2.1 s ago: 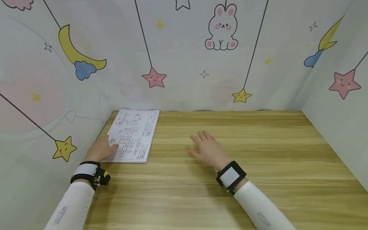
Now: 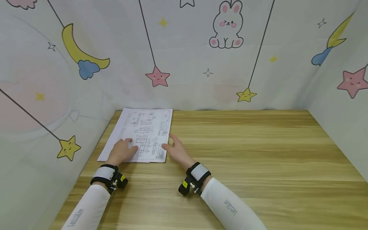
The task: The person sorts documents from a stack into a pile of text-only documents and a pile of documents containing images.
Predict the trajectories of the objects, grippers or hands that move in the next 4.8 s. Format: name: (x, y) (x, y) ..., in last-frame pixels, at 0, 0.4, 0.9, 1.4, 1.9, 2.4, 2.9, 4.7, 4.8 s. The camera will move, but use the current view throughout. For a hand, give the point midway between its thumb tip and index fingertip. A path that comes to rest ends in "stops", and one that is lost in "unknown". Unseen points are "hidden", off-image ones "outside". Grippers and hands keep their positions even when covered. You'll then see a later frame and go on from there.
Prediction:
technical drawing sheet: (147, 134) (150, 134) (154, 138) (158, 132) (171, 124) (191, 123) (212, 123) (259, 136) (259, 136)
left hand: (132, 142) (135, 144) (136, 144) (135, 139) (146, 130) (167, 131) (188, 132) (234, 156) (234, 156)
right hand: (164, 137) (168, 136) (163, 140) (167, 142) (186, 134) (207, 132) (229, 130) unknown

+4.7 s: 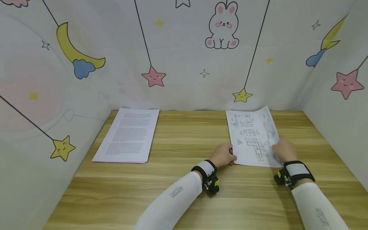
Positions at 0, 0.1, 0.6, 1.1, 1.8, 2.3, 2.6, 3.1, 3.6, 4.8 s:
full-page text sheet: (129, 134) (129, 134) (129, 134) (129, 134) (129, 134) (129, 134) (129, 134) (129, 134) (129, 134) (139, 135)
left hand: (229, 156) (230, 157) (231, 158) (228, 152) (195, 133) (175, 133) (158, 131) (135, 136) (127, 141) (123, 138)

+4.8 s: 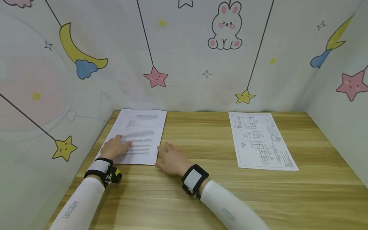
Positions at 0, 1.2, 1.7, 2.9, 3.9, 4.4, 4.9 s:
full-page text sheet: (141, 135) (142, 135) (144, 134) (146, 133) (156, 124) (174, 122) (188, 124)
left hand: (125, 138) (121, 138) (119, 136) (124, 133) (131, 128) (150, 126) (165, 129)

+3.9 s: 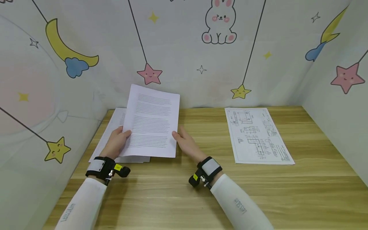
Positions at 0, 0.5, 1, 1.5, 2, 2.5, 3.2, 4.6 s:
full-page text sheet: (151, 123) (170, 120) (184, 121) (191, 129) (194, 135) stops
left hand: (126, 127) (145, 125) (160, 127) (169, 134) (173, 139) (172, 140) (170, 142) (143, 130)
right hand: (174, 127) (186, 123) (202, 124) (206, 130) (212, 133) (212, 134) (211, 140) (188, 137)

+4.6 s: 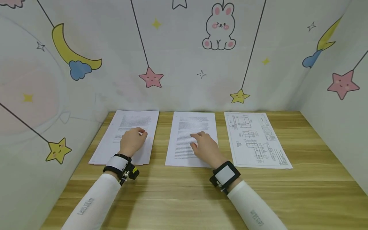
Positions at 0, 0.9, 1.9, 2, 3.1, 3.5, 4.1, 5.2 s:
partly filled text sheet: (126, 133) (128, 136) (136, 135) (136, 135) (136, 135) (136, 134) (138, 128) (171, 124)
left hand: (143, 132) (114, 143) (120, 144) (118, 144) (115, 138) (114, 141) (115, 137) (149, 135)
right hand: (188, 139) (169, 152) (150, 167) (150, 167) unknown

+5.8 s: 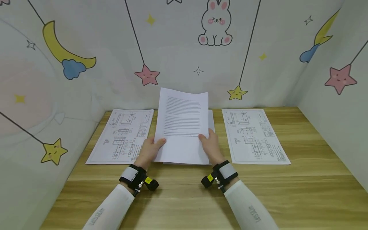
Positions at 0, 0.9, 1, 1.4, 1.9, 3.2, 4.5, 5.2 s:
partly filled text sheet: (182, 127) (190, 135) stops
left hand: (163, 137) (170, 142) (170, 143) (170, 143) (169, 144) (155, 134) (109, 143) (111, 146)
right hand: (198, 130) (208, 133) (207, 134) (205, 136) (208, 135) (199, 140) (172, 145) (144, 165)

